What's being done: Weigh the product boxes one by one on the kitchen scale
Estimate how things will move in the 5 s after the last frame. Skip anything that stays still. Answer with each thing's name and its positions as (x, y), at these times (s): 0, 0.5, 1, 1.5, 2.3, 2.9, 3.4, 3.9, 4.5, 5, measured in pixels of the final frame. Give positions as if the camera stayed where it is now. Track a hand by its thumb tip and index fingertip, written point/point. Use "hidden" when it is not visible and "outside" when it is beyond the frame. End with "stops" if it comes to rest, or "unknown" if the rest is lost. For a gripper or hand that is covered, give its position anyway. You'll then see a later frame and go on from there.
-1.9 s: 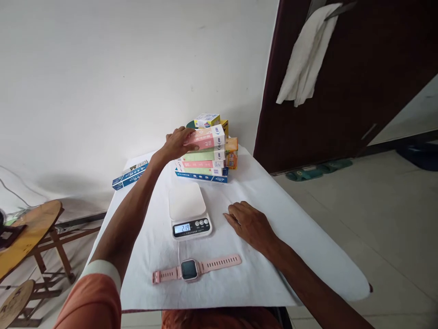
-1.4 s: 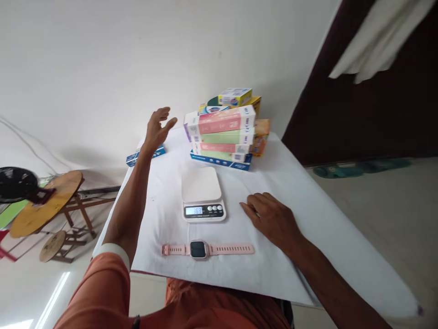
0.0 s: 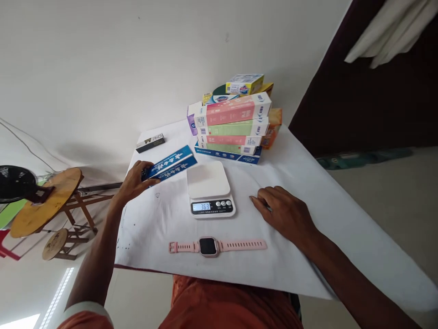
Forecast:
blue toothpaste box: (169, 165) (214, 178) (215, 178) (238, 110) (233, 92) stops
black and white R&O box: (151, 143) (151, 143) (151, 143) (151, 143) (152, 142) (153, 141) (154, 145) (202, 173) (207, 177) (217, 173)
left hand: (160, 179)/(155, 169) (196, 188)/(197, 172) (206, 191)/(206, 169) (215, 134)/(212, 109) (222, 94)/(215, 69) (155, 148)/(150, 135) (152, 153)/(152, 150) (196, 183)/(200, 173) (200, 188)/(202, 165) (207, 180)/(213, 170)
right hand: (254, 196)/(262, 207) (257, 195)/(263, 208) (256, 194)/(262, 206) (256, 194)/(260, 203) (258, 195)/(263, 207) (258, 195)/(264, 207) (256, 195)/(264, 206) (255, 196)/(263, 208) (253, 190)/(265, 200) (265, 181)/(272, 195)

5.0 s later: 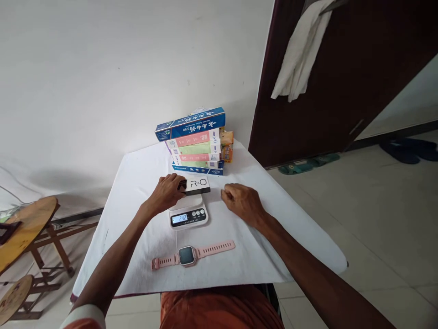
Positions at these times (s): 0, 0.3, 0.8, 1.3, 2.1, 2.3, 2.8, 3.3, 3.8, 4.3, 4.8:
blue toothpaste box: (191, 124) (191, 124) (191, 124) (192, 123) (182, 178) (181, 194) (183, 194) (183, 194) (137, 175) (133, 171) (134, 170)
black and white R&O box: (190, 186) (230, 180) stops
left hand: (182, 193)/(187, 184) (219, 184)/(224, 174) (224, 174)/(227, 161) (189, 132)/(183, 121) (171, 188)/(168, 170) (175, 201)/(173, 187) (173, 201)/(170, 174) (171, 203)/(172, 188) (132, 183)/(128, 176) (147, 166)/(144, 158) (236, 186)/(235, 177)
right hand: (226, 189)/(232, 200) (243, 179)/(249, 196) (220, 202)/(221, 210) (222, 205)/(224, 208) (239, 214)/(239, 217) (227, 208)/(233, 217) (224, 207)/(231, 217) (224, 207)/(232, 218) (223, 206)/(232, 217) (225, 204)/(231, 215) (226, 204)/(227, 210)

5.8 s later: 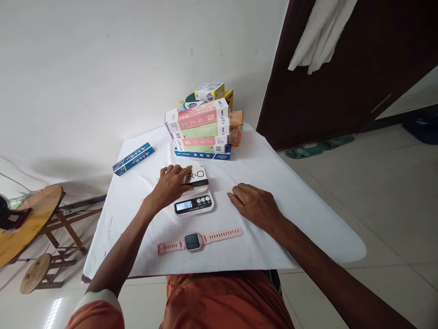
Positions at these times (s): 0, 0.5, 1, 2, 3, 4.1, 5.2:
black and white R&O box: (188, 177) (186, 178) (131, 152) (132, 151) (127, 151) stops
pink and white toothpaste box: (198, 117) (198, 117) (198, 117) (198, 117) (197, 107) (188, 183) (132, 165)
left hand: (191, 188)/(193, 169) (182, 190)/(183, 175) (130, 161)/(127, 156) (134, 164)/(131, 156) (191, 121)/(185, 109) (186, 195)/(183, 179) (145, 161)/(142, 152)
right hand: (232, 192)/(238, 201) (231, 192)/(239, 202) (231, 191)/(239, 201) (231, 190)/(239, 200) (233, 188)/(237, 198) (217, 179)/(224, 185) (216, 178)/(224, 184)

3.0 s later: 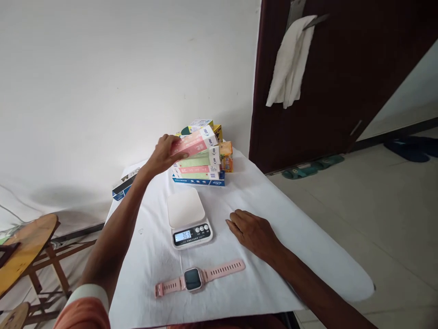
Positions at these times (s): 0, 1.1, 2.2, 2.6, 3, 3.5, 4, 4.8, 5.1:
pink and white toothpaste box: (190, 143) (186, 212) (132, 193) stops
green and white toothpaste box: (194, 160) (194, 160) (194, 160) (196, 157) (194, 149) (186, 212) (186, 211) (133, 184) (132, 188)
left hand: (186, 154)/(181, 143) (184, 224)/(182, 206) (145, 188)/(142, 180) (197, 165)/(190, 149) (192, 163)/(187, 150) (185, 224)/(181, 206) (181, 222)/(179, 201) (131, 192)/(127, 181) (158, 178)/(153, 166)
right hand: (231, 216)/(235, 226) (214, 206)/(221, 212) stops

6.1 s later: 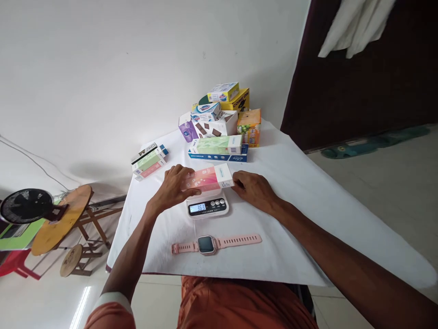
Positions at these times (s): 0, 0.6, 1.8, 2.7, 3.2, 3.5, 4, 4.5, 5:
pink and white toothpaste box: (205, 179) (198, 184) (145, 156) stops
green and white toothpaste box: (216, 144) (216, 144) (216, 144) (214, 140) (196, 185) (195, 185) (183, 177) (138, 144) (142, 147)
left hand: (201, 192)/(195, 176) (193, 192)/(187, 169) (149, 160)/(140, 149) (206, 150)/(209, 134) (193, 196)/(193, 180) (193, 198)/(188, 171) (181, 186)/(178, 171) (141, 148)/(137, 144) (144, 140)/(142, 150)

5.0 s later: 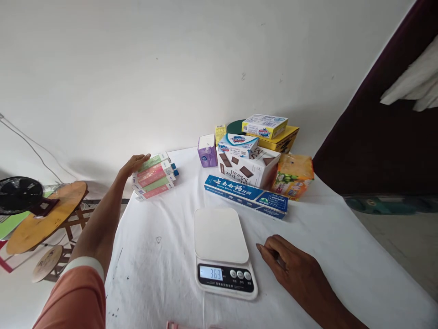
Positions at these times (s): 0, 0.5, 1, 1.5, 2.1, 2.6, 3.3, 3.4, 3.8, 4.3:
blue toothpaste box: (245, 196) (245, 196) (245, 195) (252, 193) (229, 263) (233, 280) (148, 222) (148, 218) (150, 219) outside
left hand: (153, 156)/(148, 165) (166, 154)/(163, 149) (228, 195)/(237, 183) (223, 194)/(226, 178) (204, 248)/(206, 227) (209, 254)/(209, 221) (151, 212)/(150, 199) (150, 209)/(150, 197) (157, 203)/(158, 190) (226, 156)/(245, 132)
right hand: (260, 246)/(273, 262) (260, 244)/(270, 259) (263, 245)/(272, 260) (262, 244)/(271, 259) (266, 245)/(267, 254) (266, 246)/(272, 256) (262, 246)/(275, 259) (261, 246)/(276, 260) (265, 244)/(274, 258) (263, 242)/(267, 253)

